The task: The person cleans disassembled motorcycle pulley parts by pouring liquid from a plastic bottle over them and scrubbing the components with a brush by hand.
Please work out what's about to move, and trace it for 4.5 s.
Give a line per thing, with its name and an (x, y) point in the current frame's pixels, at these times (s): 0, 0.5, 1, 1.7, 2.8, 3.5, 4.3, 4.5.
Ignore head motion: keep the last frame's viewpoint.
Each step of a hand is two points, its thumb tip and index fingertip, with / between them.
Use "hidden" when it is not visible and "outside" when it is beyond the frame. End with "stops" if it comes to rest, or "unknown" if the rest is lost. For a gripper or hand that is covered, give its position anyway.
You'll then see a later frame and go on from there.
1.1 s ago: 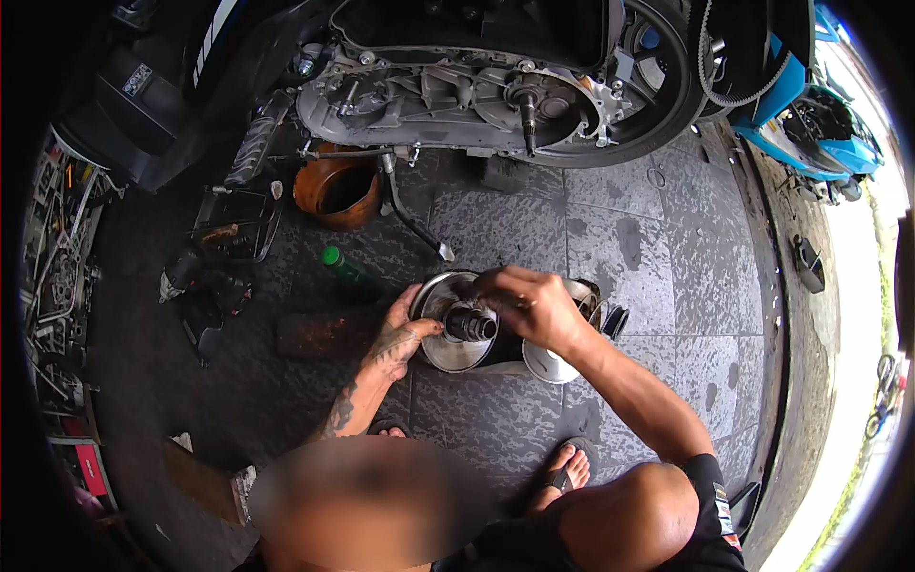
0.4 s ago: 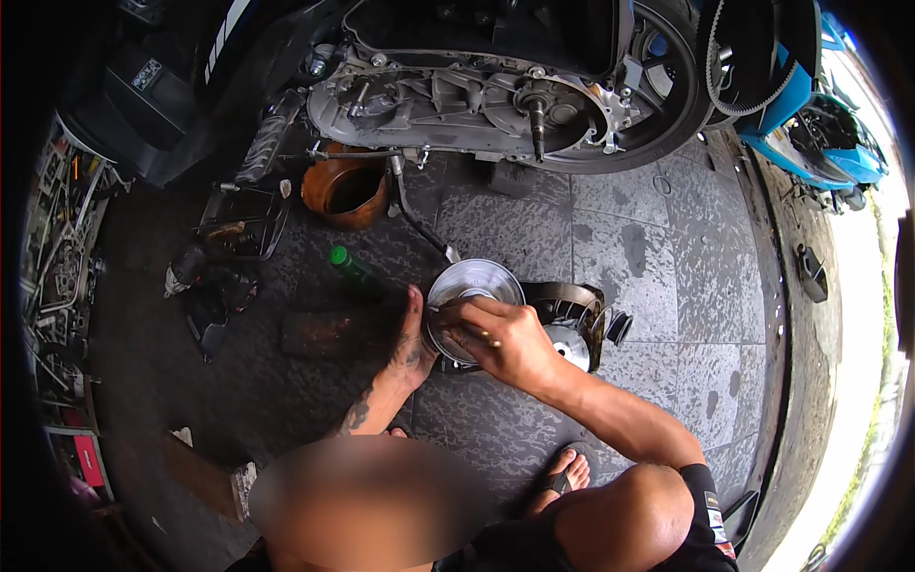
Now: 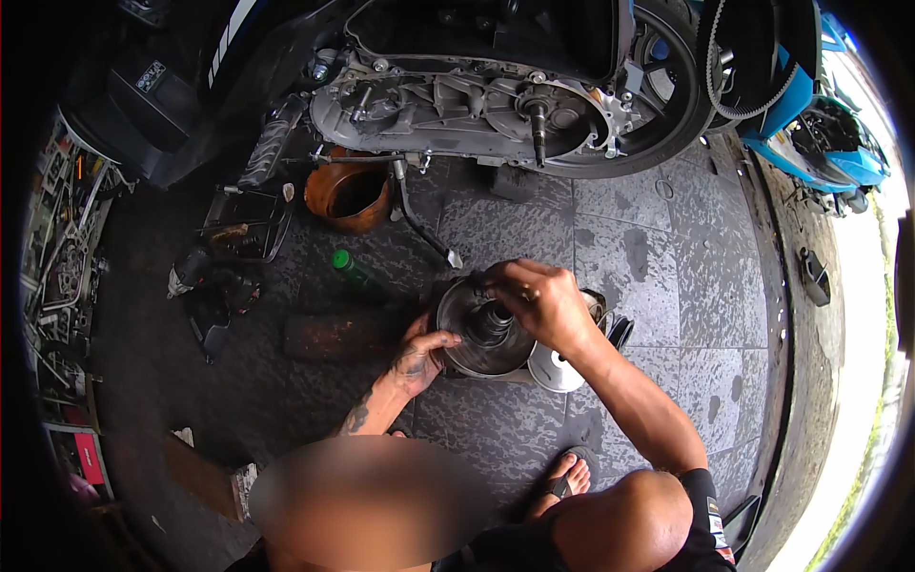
round metal driven pulley assembly: (483, 326) (467, 305) (460, 305) (464, 299) (451, 301) (461, 309) (470, 344) (473, 345)
wooden-handled paintbrush: (509, 286) (483, 319) (503, 308) (547, 297) (533, 327) (567, 306) (525, 305) (509, 304)
left hand: (447, 338)/(453, 304) (461, 331)/(454, 281) (460, 332)/(439, 288) (441, 327)/(425, 282) (445, 325)/(427, 279) (431, 329)/(427, 282) (426, 334)/(445, 316) (435, 335)/(458, 310)
right hand: (499, 294)/(494, 277) (483, 324)/(481, 310) (496, 312)/(496, 295) (529, 298)/(529, 291) (517, 329)/(518, 315) (546, 303)/(546, 296) (525, 317)/(518, 302) (511, 313)/(509, 297)

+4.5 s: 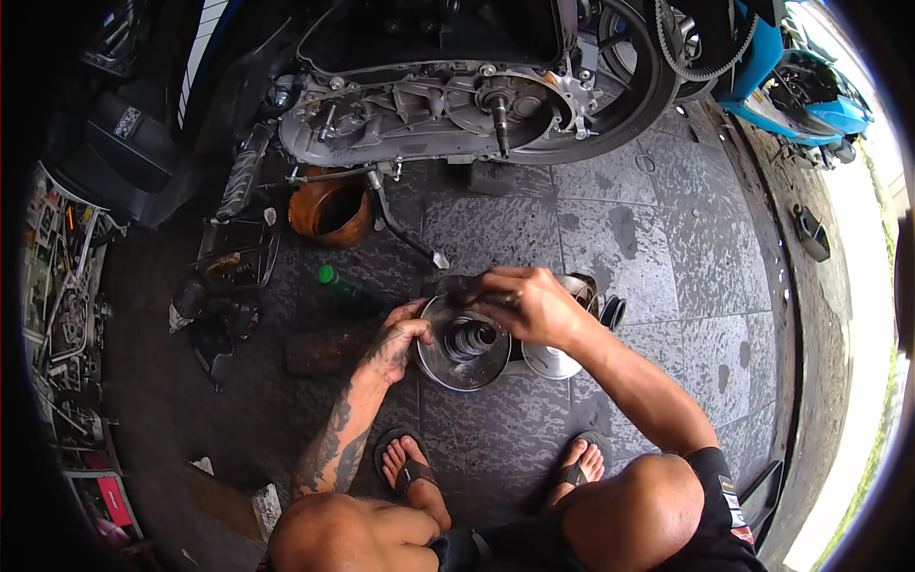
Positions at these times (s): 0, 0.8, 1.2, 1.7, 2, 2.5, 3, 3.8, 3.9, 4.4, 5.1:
round metal driven pulley assembly: (463, 342) (460, 311) (456, 317) (455, 329) (462, 345) (458, 327) (449, 322) (447, 329) (455, 334) (460, 331) (463, 337)
wooden-handled paintbrush: (489, 297) (521, 306) (501, 310) (533, 300) (482, 301) (512, 279) (508, 321) (515, 331) (515, 309) (520, 306) (513, 296)
left hand: (424, 337)/(444, 310) (414, 333)/(418, 288) (429, 301)/(446, 320) (449, 411)/(438, 385) (413, 533)/(414, 505) (424, 515)/(426, 498) (419, 512)/(419, 493) (414, 512)/(413, 486) (415, 512)/(415, 487) (414, 511)/(414, 482) (415, 507)/(414, 473)
right hand: (491, 306)/(488, 291) (513, 313)/(514, 309) (496, 324)/(507, 310) (516, 313)/(519, 295) (464, 319)/(459, 303) (507, 289)/(506, 277) (479, 336)/(478, 326) (496, 350)/(496, 343) (500, 323)/(501, 313) (496, 313)/(495, 302) (498, 308)/(500, 299)

